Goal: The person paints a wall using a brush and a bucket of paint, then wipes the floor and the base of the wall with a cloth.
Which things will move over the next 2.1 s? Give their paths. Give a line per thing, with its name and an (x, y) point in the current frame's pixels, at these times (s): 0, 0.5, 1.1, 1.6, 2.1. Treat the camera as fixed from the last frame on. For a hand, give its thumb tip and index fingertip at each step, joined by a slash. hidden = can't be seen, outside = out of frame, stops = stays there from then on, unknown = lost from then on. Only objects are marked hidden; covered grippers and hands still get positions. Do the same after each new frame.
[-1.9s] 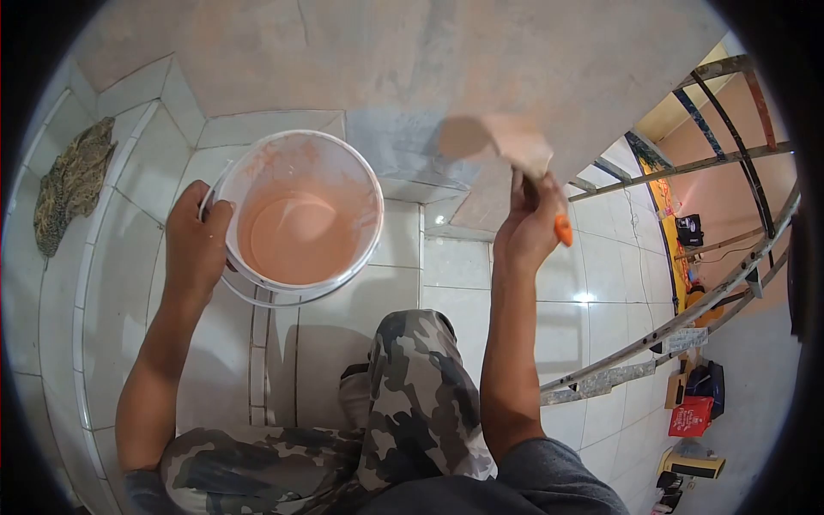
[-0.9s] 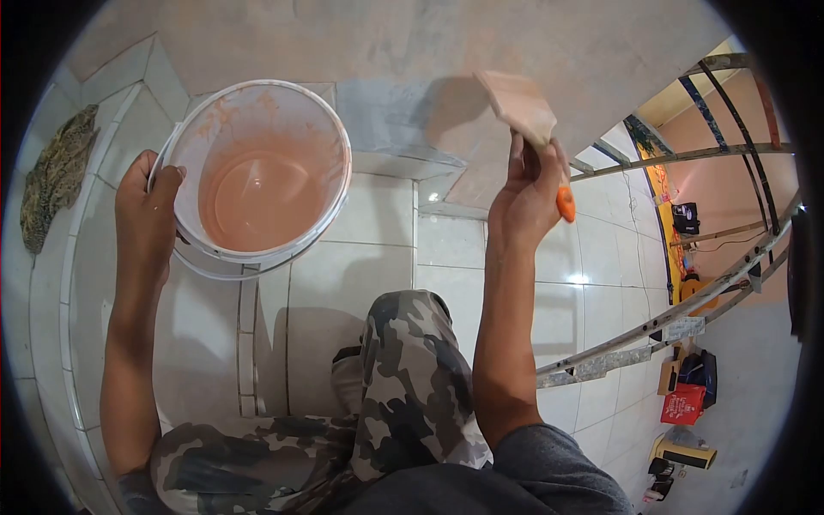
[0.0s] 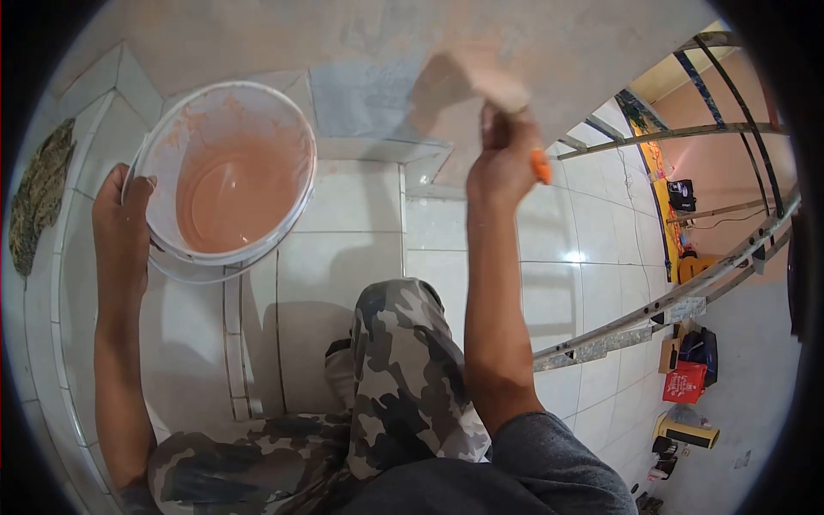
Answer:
white and blue paint bucket: (227, 178) (219, 175) (220, 173) (218, 172) (203, 174)
paintbrush with orange-tipped handle: (510, 106) (476, 170) (459, 165) (522, 127) (392, 152)
right hand: (523, 116)/(516, 106) (481, 174)/(486, 168) (463, 166)/(466, 160) (543, 146)/(540, 136) (402, 169)/(404, 157)

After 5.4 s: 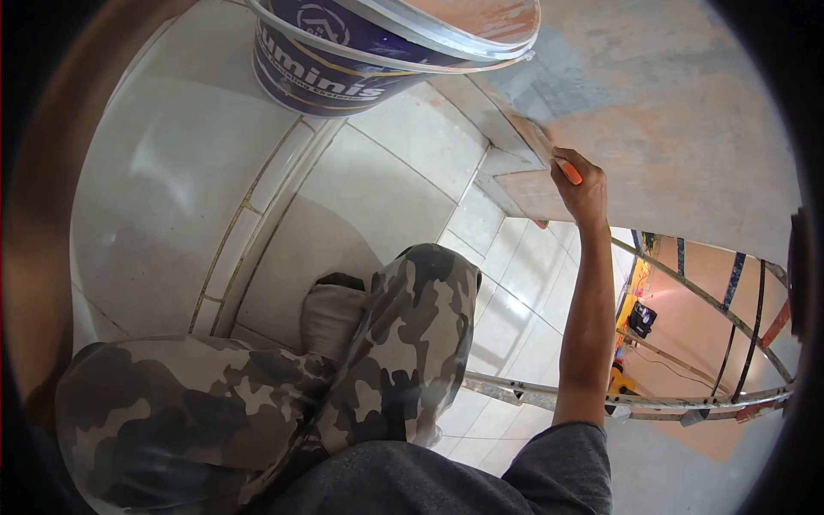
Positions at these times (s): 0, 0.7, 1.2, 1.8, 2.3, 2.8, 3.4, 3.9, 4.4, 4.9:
white and blue paint bucket: (373, 45) (391, 39) (399, 28) (400, 7) (393, 18) outside outside outside stops
paintbrush with orange-tipped handle: (546, 148) (534, 173) (540, 165) (536, 165) (652, 164) (554, 131) (606, 143) (651, 183) (597, 188) (621, 197)
right hand: (558, 166)/(560, 154) (540, 192)/(541, 176) (545, 187)/(547, 175) (541, 184)/(546, 168) (641, 184)/(652, 171) (561, 146)/(563, 131) (590, 174)/(593, 156) (643, 203)/(649, 189) (600, 213)/(603, 202) (620, 223)/(625, 213)

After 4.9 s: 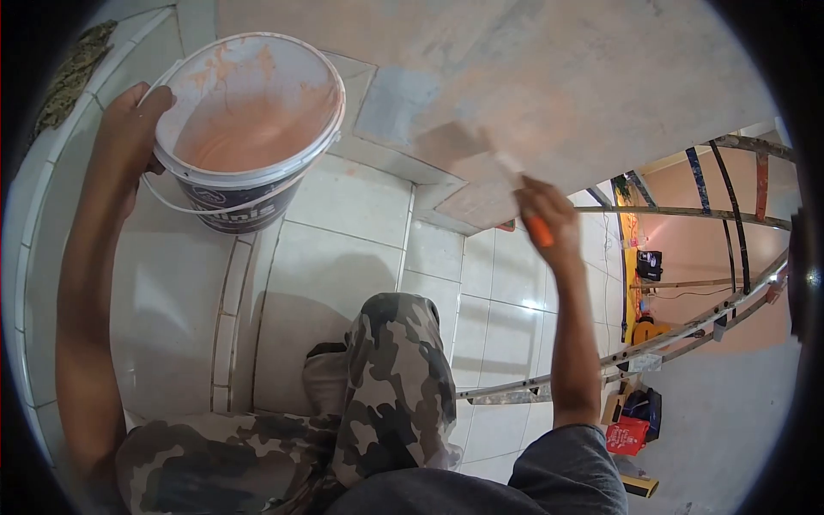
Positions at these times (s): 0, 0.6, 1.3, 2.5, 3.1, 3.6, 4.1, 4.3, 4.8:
white and blue paint bucket: (249, 129) (247, 130) (243, 132) (237, 147) (233, 144) (244, 143) (245, 138) (245, 138) (244, 128)
paintbrush with orange-tipped handle: (514, 178) (577, 103) (451, 145) (432, 126) (403, 174) (482, 130) (518, 152) (531, 152) (506, 175)
left hand: (170, 92)/(169, 107) (170, 95)/(169, 109) (170, 94)/(171, 108) (175, 89)/(177, 108) (178, 59)/(177, 76) (187, 90)/(185, 105) (169, 95)/(166, 113) stops
right hand: (525, 201)/(523, 190) (571, 127)/(573, 117) (468, 164)/(465, 152) (434, 169)/(420, 152) (415, 189)/(408, 182) (485, 152)/(483, 143) (520, 171)/(514, 159) (535, 180)/(532, 169) (512, 194)/(511, 185)

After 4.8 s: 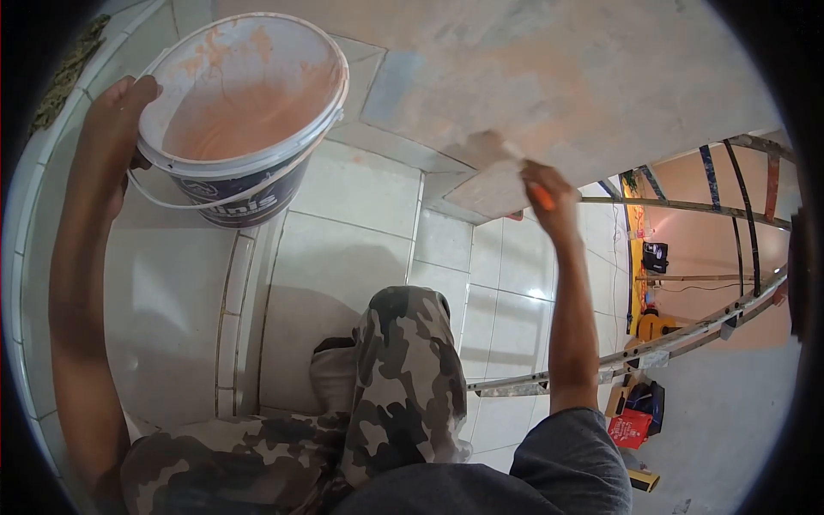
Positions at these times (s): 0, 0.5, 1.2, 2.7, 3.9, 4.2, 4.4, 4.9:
paintbrush with orange-tipped handle: (521, 165) (498, 198) (540, 184) (476, 136) (476, 67) (407, 141) (394, 139) (400, 116)
left hand: (153, 85)/(154, 102) (148, 87)/(149, 102) (151, 86)/(157, 104) (150, 88)/(147, 106) (153, 91)/(149, 111) (152, 88)/(150, 107) (149, 93)/(149, 111) (135, 103)/(140, 115)
right hand: (527, 185)/(526, 176) (507, 214)/(506, 207) (543, 209)/(543, 200) (489, 151)/(481, 140) (479, 94)/(473, 81) (425, 155)/(417, 142) (405, 153)/(400, 142) (405, 124)/(402, 114)

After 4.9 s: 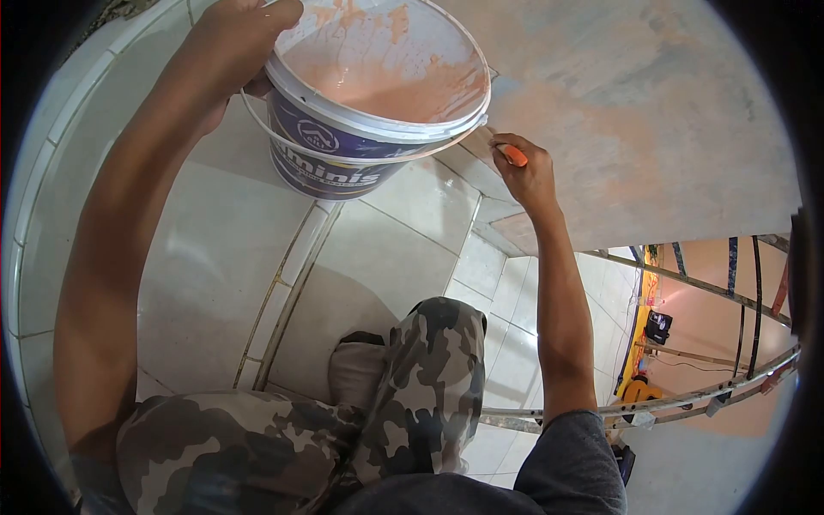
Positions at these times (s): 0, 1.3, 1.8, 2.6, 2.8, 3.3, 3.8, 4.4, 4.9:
paintbrush with orange-tipped handle: (496, 140) (484, 151) (514, 131) (507, 154) (488, 157) (513, 132) (506, 139) (502, 156) (548, 158)
left hand: (274, 20)/(269, 37) (288, 16)/(280, 35) stops
right hand: (498, 149)/(498, 140) (493, 159)/(492, 148) (520, 140)/(520, 132) (518, 162)/(521, 154) (496, 159)/(498, 152) (519, 139)/(520, 135) (511, 147)/(515, 138) (517, 173)/(516, 161) (553, 180)/(556, 171)

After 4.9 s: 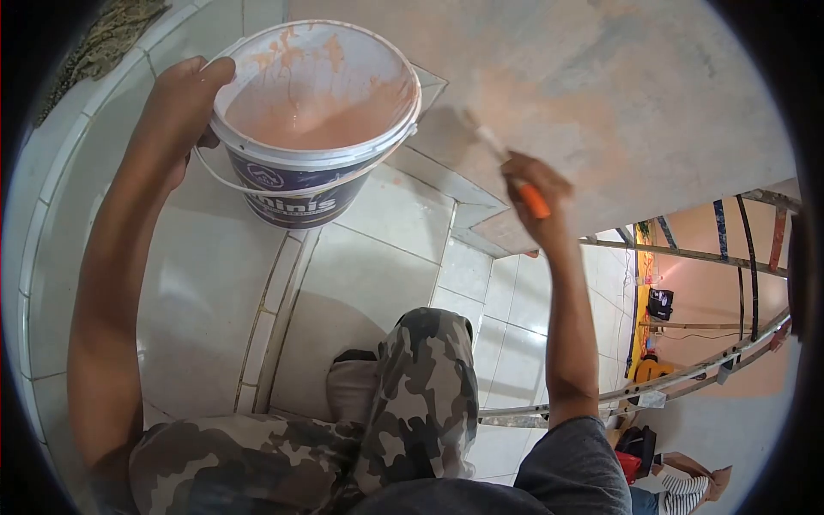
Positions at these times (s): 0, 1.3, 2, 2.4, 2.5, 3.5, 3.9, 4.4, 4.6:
paintbrush with orange-tipped handle: (502, 157) (529, 169) (577, 125) (464, 194) (469, 188) (558, 130) (464, 179) (499, 185) (470, 193)
right hand: (511, 178)/(511, 169) (525, 205)/(520, 192) (565, 164)/(561, 148) (470, 221)/(464, 210) (475, 209)/(469, 197) (547, 162)/(548, 148) (473, 197)/(471, 188) (507, 203)/(507, 194) (477, 206)/(476, 197)

